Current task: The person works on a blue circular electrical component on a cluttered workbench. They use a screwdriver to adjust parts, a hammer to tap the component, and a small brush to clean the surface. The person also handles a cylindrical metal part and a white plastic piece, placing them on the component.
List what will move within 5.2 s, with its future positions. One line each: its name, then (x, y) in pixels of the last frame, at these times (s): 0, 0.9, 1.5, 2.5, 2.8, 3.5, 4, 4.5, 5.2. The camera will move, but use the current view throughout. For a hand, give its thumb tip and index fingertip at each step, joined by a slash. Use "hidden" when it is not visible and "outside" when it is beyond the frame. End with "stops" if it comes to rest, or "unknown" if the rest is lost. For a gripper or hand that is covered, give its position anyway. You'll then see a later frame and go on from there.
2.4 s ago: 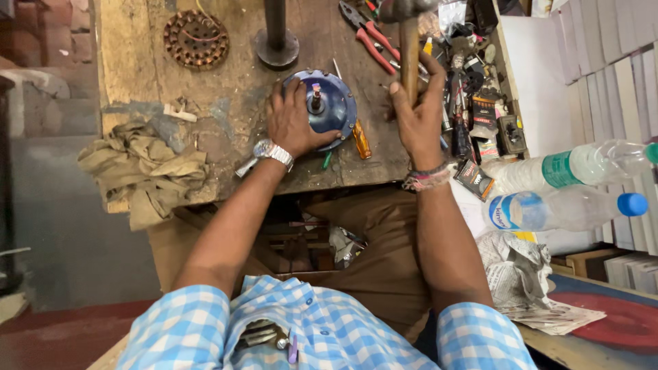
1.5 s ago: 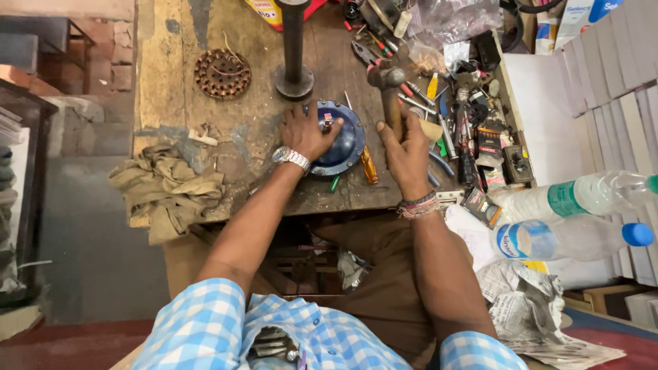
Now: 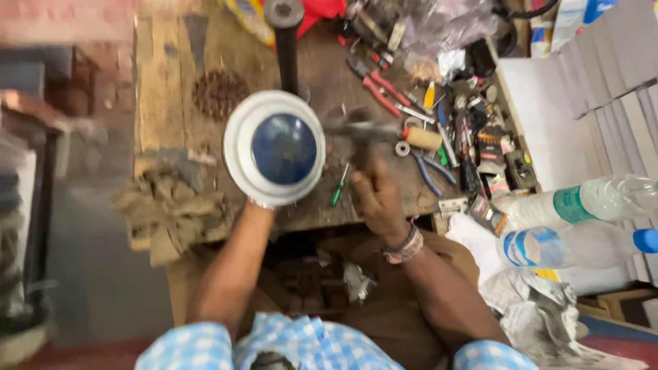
blue round fan motor: (276, 148) (279, 140) (317, 157) (314, 161) (311, 162) (316, 165) stops
ball-peen hammer with wooden handle: (365, 150) (366, 174) (393, 130) (377, 148) stops
short silver metal tube: hidden hidden hidden (275, 200) (254, 196) hidden hidden (238, 156) (238, 156)
left hand: (298, 138)/(306, 127) (309, 134)/(306, 114) (325, 142)/(305, 116) (275, 210)/(267, 196) (259, 201)/(244, 185) (281, 178)/(253, 148) (237, 151)/(241, 136) (333, 132)/(340, 135) (328, 128)/(341, 140)
right hand: (351, 173)/(353, 158) (339, 179)/(341, 168) (390, 148)/(405, 141) (340, 183)/(343, 171) (318, 168)/(318, 141) (313, 167)/(324, 147) (325, 175)/(326, 145) (342, 201)/(350, 160) (354, 178)/(364, 141)

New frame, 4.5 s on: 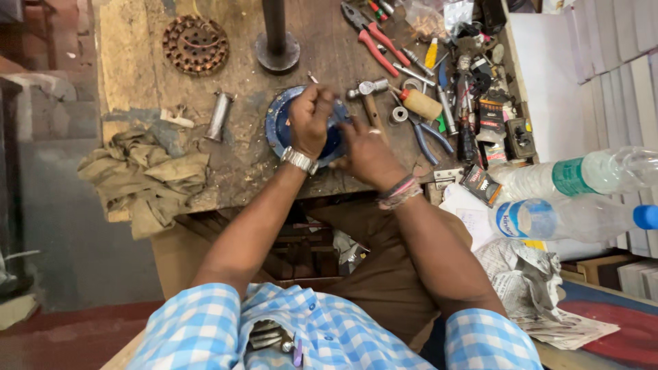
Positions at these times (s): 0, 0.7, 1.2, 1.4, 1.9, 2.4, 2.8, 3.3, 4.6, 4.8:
blue round fan motor: (307, 126) (308, 128) (309, 130) (300, 125) (300, 122) (300, 123) (306, 130) (310, 125) (303, 116) (302, 112)
ball-peen hammer with wooden handle: (371, 109) (371, 109) (371, 109) (371, 109) (371, 109) (371, 109) (371, 109) (372, 108) (327, 175) (323, 216)
left hand: (325, 91)/(332, 94) (320, 87)/(333, 100) (336, 72)/(340, 109) (319, 89)/(329, 98) (324, 77)/(336, 95) (328, 77)/(336, 97) (320, 53)/(325, 82) (325, 133)/(302, 78) (316, 95)/(307, 89) (316, 91)/(296, 86)
right hand: (333, 167)/(343, 123) (346, 142)/(358, 102) (313, 159)/(332, 92) (314, 159)/(324, 101) (312, 157)/(329, 96) (312, 158)/(324, 102) (311, 157)/(324, 99) (373, 120)/(383, 106) (336, 205)/(325, 187) (335, 212)/(318, 191)

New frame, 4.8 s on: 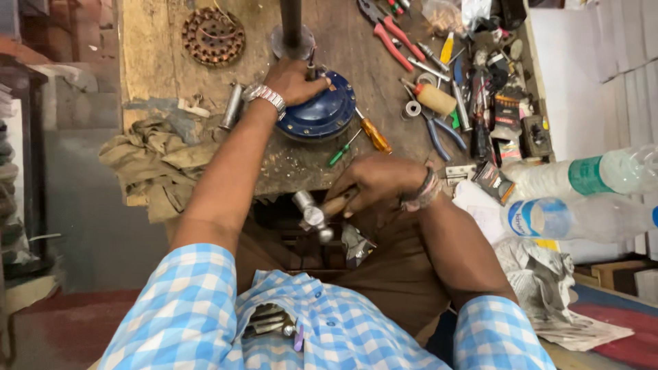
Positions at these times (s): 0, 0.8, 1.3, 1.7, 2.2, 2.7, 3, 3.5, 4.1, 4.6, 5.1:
blue round fan motor: (316, 105) (317, 123) (320, 121) (324, 129) (328, 130) (330, 128) (332, 130) (332, 131) (330, 127) (328, 121) (320, 123)
ball-peen hammer with wooden handle: (333, 207) (381, 99) (384, 102) (384, 102) (384, 102) (384, 102) (384, 102) (384, 102) (382, 97) (452, 73) (391, 106)
left hand: (330, 84)/(310, 79) (330, 112)/(307, 84) (323, 138)/(301, 90) (328, 150)/(314, 99) (330, 147)/(320, 94) (331, 141)/(324, 93) (336, 150)/(323, 96) (343, 148)/(325, 93) (340, 142)/(315, 94) (338, 130)/(304, 90) (332, 136)/(299, 91)
right hand: (346, 204)/(329, 183) (383, 104)/(386, 89) (311, 103)/(306, 94) (310, 93)/(309, 107) (326, 90)/(318, 105) (331, 92)/(321, 103) (334, 80)/(319, 102) (353, 63)/(327, 83) (385, 103)/(393, 88) (443, 75)/(430, 84) (385, 105)/(382, 98)

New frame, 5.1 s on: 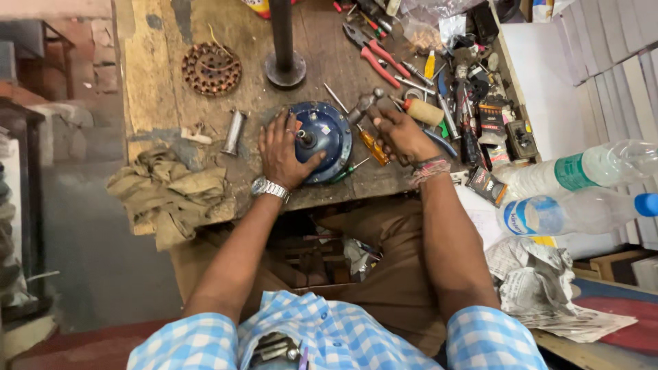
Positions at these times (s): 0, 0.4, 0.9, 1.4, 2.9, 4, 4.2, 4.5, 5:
blue round fan motor: (314, 142) (315, 141) (321, 145) (326, 149) (312, 184) (303, 151) (303, 149) stops
left hand: (326, 154)/(292, 114) (326, 152)/(293, 110) (326, 163)/(307, 110) (334, 166)/(315, 109) (370, 205)/(358, 199) (327, 103)/(323, 125) (331, 103)/(326, 124) (328, 96)/(322, 117) (320, 97)/(318, 116)
right hand: (375, 121)/(371, 115) (367, 132)/(371, 103) (301, 117)/(301, 132) (315, 112)/(312, 130) (322, 145)/(311, 141) (384, 133)/(392, 131) (391, 137)/(398, 135) (384, 128)/(391, 125) (365, 129)/(369, 108)

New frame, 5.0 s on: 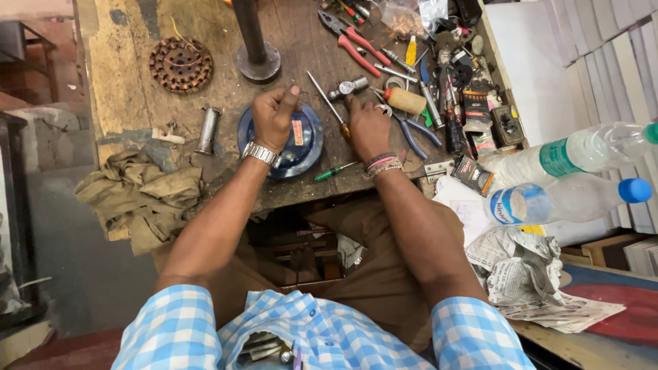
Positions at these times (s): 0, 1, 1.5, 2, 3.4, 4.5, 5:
blue round fan motor: (281, 138) (261, 126) (292, 148) (334, 145) (300, 135) (280, 138) (282, 135)
ball-peen hammer with wooden handle: (356, 107) (341, 108) (368, 96) (368, 96) (368, 96) (368, 96) (353, 95)
left hand: (296, 88)/(297, 108) (182, 57)/(230, 84) (228, 54)/(272, 101) outside/(303, 73) (312, 9)/(304, 69) (295, 85)/(295, 121) (284, 129)/(277, 101)
right hand: (348, 120)/(351, 98) (342, 120)/(347, 105) (312, 125)/(300, 114) (330, 143)/(303, 130) (274, 199)/(269, 191) (293, 215)/(284, 199) (350, 117)/(350, 89)

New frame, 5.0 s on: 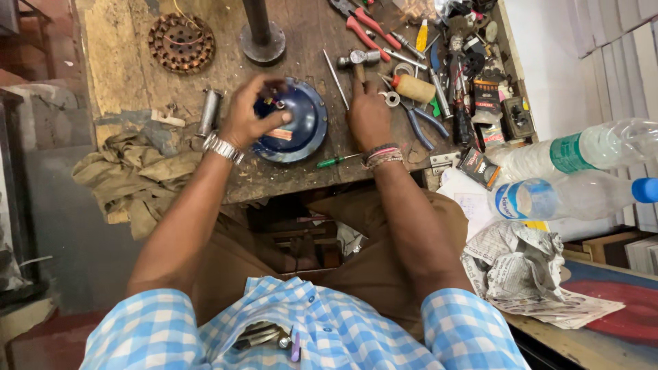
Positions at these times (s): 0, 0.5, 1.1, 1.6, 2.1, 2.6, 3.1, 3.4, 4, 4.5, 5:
blue round fan motor: (286, 120) (287, 119) (283, 109) (281, 110) (290, 121) (296, 119) stops
ball-peen hammer with wooden handle: (361, 80) (363, 83) (413, 89) (351, 113) (366, 85) (362, 91) stops
left hand: (289, 114)/(282, 84) (297, 111)/(274, 76) (283, 94)/(251, 75) (283, 96)/(245, 76) (301, 117)/(264, 80) (305, 124)/(282, 80) (302, 127)/(279, 76) (305, 134)/(286, 83) (300, 118)/(285, 72) stops
right hand: (357, 103)/(357, 73) (357, 97)/(367, 60) (405, 102)/(392, 111) (365, 113)/(359, 132) (363, 100)/(365, 69) (298, 92)/(290, 78) (270, 71)/(269, 81) (278, 61)/(288, 95) (299, 66)/(284, 77) (301, 67)/(292, 84) (297, 61)/(288, 78)

